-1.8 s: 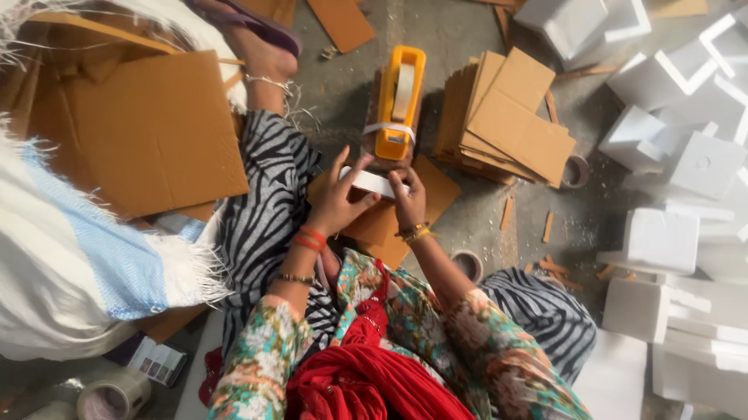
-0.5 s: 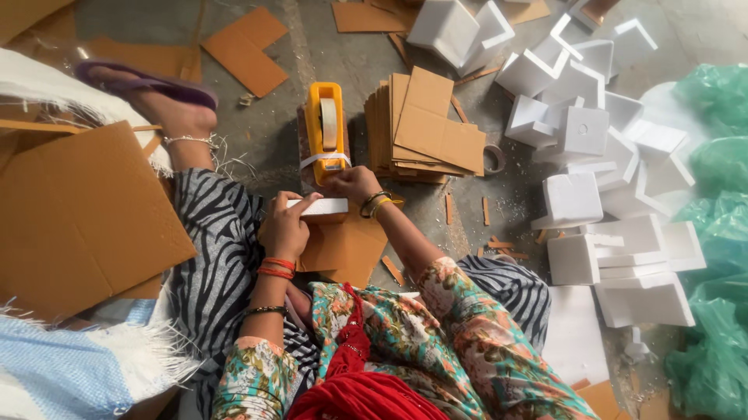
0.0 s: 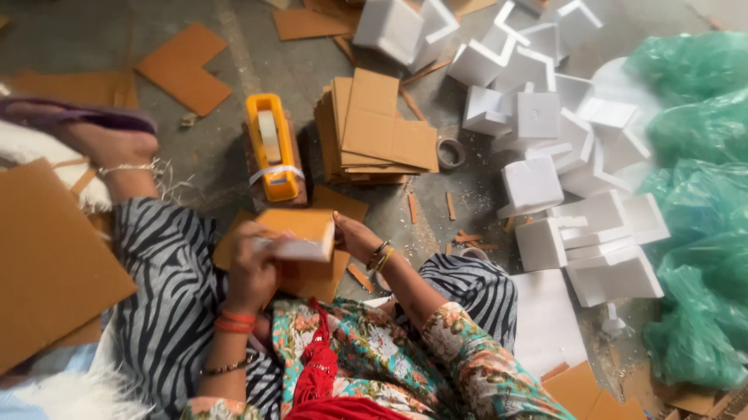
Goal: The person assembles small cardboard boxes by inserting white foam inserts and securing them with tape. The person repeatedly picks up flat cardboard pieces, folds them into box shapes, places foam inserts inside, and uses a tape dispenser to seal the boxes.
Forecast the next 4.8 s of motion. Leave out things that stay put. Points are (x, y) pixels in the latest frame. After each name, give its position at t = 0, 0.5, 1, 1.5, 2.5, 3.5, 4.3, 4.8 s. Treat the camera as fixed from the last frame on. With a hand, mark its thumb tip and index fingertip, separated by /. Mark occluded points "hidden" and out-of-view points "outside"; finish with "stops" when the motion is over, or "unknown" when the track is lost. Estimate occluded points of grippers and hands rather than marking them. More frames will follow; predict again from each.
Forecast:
foam corner with cardboard cover: (294, 234) (284, 242) (289, 224) (304, 227) (298, 233) (301, 228) (301, 221) (307, 244)
left hand: (265, 258)/(287, 233) (289, 236)/(284, 211) (297, 229)/(294, 215) (295, 220)/(299, 212) (250, 227)/(243, 215) (294, 219)/(292, 208) (297, 227)/(298, 208) (303, 249)/(316, 236)
right hand: (332, 224)/(320, 220) (306, 242)/(305, 220) (303, 171)/(303, 179) (303, 231)/(305, 206) (329, 226)/(329, 205) (320, 223)/(341, 228) (310, 187)/(307, 192) (328, 220)/(319, 212)

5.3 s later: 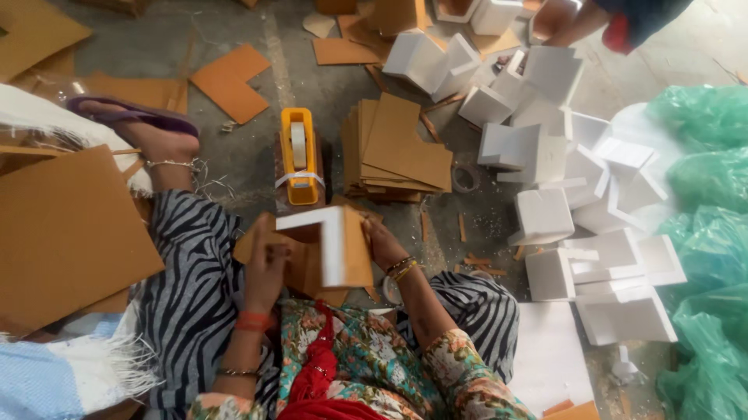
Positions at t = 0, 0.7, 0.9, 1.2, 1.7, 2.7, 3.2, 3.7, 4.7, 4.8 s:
foam corner with cardboard cover: (321, 247) (321, 265) (323, 258) (327, 260) (331, 260) (345, 290) hidden hidden hidden hidden
white foam corner insert: (545, 157) (545, 157) (545, 157) (545, 157) (545, 157) (545, 157) (545, 157) (545, 157) (424, 195) (413, 198)
left hand: (284, 247)/(266, 220) (302, 252)/(292, 231) (302, 241)/(298, 227) (317, 241)/(306, 226) (316, 244)/(301, 226) (347, 328)/(354, 282) (315, 289)/(310, 264) (299, 295)/(301, 270) (280, 271)/(262, 257) (289, 273)/(267, 253)
right hand: (365, 222)/(353, 220) (310, 192)/(317, 190) (320, 232)/(319, 229) (321, 239)/(338, 206) (316, 226)/(323, 220) (353, 243)/(342, 228) (495, 89)/(480, 83) (551, 218)/(553, 208) (464, 186)/(490, 161) (419, 199)/(424, 168)

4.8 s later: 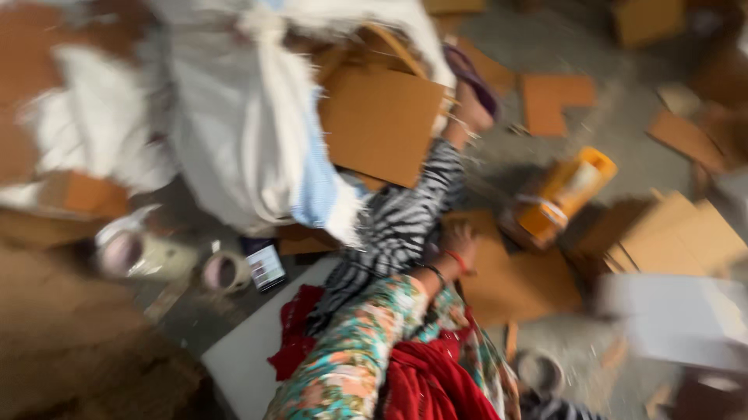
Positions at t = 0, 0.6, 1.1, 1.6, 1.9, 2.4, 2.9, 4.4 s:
white foam corner insert: (676, 321) (525, 305) (514, 277) (532, 267) (527, 264) (520, 272) (505, 278) (557, 270)
L-shaped cardboard piece: (684, 243) (684, 243) (684, 243) (684, 243) (671, 248) (563, 217) (537, 261) (515, 289)
L-shaped cardboard piece: (508, 278) (508, 278) (504, 247) stops
left hand: (477, 264)/(476, 237) (483, 233)/(478, 216) (503, 236)/(501, 232) (512, 264)/(538, 240) (508, 261)/(532, 236) (510, 262)/(507, 246) (518, 260)/(534, 239) (529, 277)/(538, 235)
right hand: (669, 326)/(718, 309) (547, 313)/(575, 287) (524, 297)/(544, 280) (623, 251)/(669, 226) (606, 269)/(615, 240) (568, 296)/(586, 270) (520, 305)/(537, 288) (489, 311)/(496, 289)

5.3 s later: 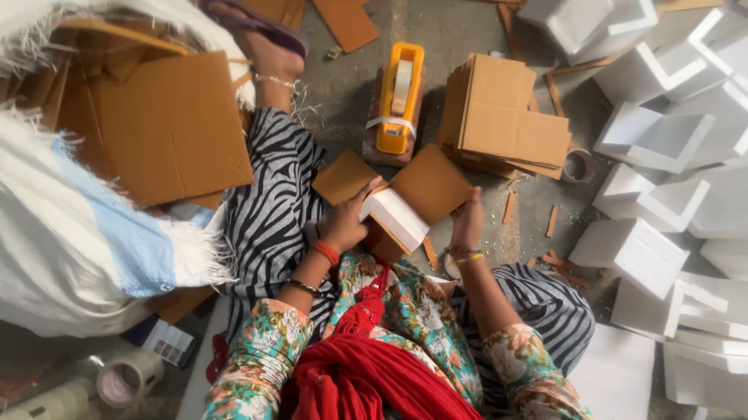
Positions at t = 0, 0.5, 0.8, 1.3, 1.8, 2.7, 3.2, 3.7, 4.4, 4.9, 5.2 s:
white foam corner insert: (394, 217) (368, 171) (373, 172) (379, 169) (389, 175) (377, 172) (378, 180) (385, 174) (391, 175) (404, 207) (369, 143)
L-shaped cardboard piece: (383, 240) (362, 205) (367, 194) (372, 200) (380, 202) (380, 195) (361, 210) hidden hidden hidden (369, 174)
L-shaped cardboard piece: (409, 189) (361, 162) hidden hidden hidden (368, 152) hidden hidden hidden (381, 184) hidden
left hand: (362, 218)/(380, 175) (371, 171)/(362, 148) (372, 166)/(366, 158) (380, 171)/(372, 158) (362, 179)/(377, 163) (339, 174)/(336, 156) (373, 188)/(378, 167) (382, 180)/(386, 164) (380, 170)/(393, 167) (382, 199)/(395, 197) (333, 149)/(327, 138)
right hand: (479, 193)/(454, 191) (385, 161)/(387, 169) (414, 118)/(409, 123) (395, 187)/(398, 196) (403, 142)/(400, 151) (416, 183)/(413, 175) (392, 196)/(393, 174) (410, 137)/(412, 155) (410, 142)/(403, 146) (426, 181)/(414, 179) (409, 180)/(416, 163)

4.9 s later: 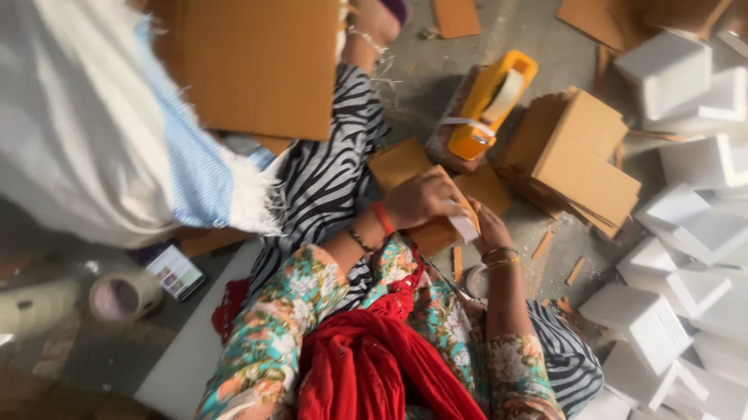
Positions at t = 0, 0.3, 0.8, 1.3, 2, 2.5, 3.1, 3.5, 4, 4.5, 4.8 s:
white foam corner insert: (458, 222) (450, 150) (449, 176) (450, 176) (451, 179) (490, 207) (432, 192) (448, 190) (453, 190) (455, 196) (464, 236)
L-shaped cardboard piece: hidden (440, 180) (425, 202) (427, 208) (428, 208) (469, 230) hidden hidden hidden hidden hidden
L-shaped cardboard piece: (444, 192) hidden hidden hidden hidden hidden (444, 217) (456, 214) (466, 220) (459, 238) (457, 272)
left hand: (450, 211)/(465, 213) (422, 146)/(416, 133) (451, 181)/(456, 167) (451, 176)/(453, 169) (448, 184)/(463, 173) (462, 195)/(463, 166) (434, 194)/(437, 172) (451, 188)/(456, 170) (458, 199)/(454, 171) (455, 234)/(468, 197) (452, 285)/(489, 248)
right hand: (481, 201)/(468, 196) (471, 197)/(483, 182) (493, 149)/(487, 146) (444, 200)/(446, 211) (464, 174)/(462, 173) (504, 203)/(491, 191) (497, 138)/(497, 138) (477, 192)/(474, 194) (484, 160)/(484, 165) (502, 193)/(481, 191) (471, 230)/(484, 201)

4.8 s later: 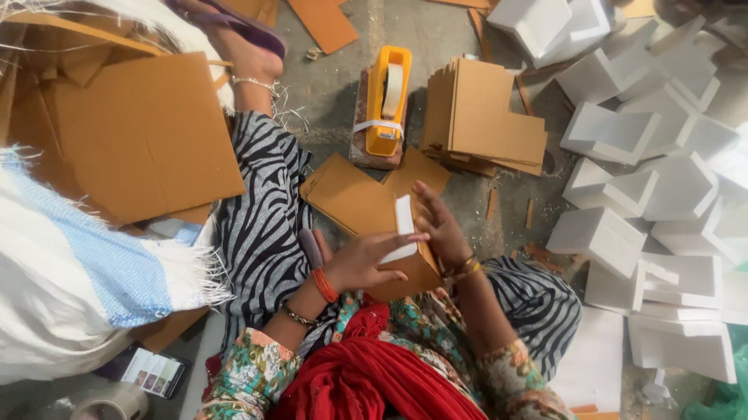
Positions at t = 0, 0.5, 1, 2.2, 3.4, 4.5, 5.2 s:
L-shaped cardboard piece: (409, 266) (463, 206) hidden hidden hidden hidden hidden
white foam corner insert: (609, 190) (609, 190) (587, 190) (409, 212) (394, 220) (358, 191) (380, 195)
L-shaped cardboard piece: (493, 119) (493, 119) (493, 119) (493, 119) (486, 143) (381, 218) (403, 217)
left hand: (408, 281)/(424, 235) (376, 243)/(377, 209) (377, 240)/(383, 228) (350, 209)/(335, 183) (378, 215)/(382, 176) (366, 211)/(366, 191) (371, 207)/(376, 178)
right hand: (409, 222)/(413, 190) (499, 105)/(497, 95) (582, 193)/(582, 191) (430, 205)/(445, 190) (462, 179)/(439, 154) (398, 248)/(375, 230) (406, 262)/(385, 236)

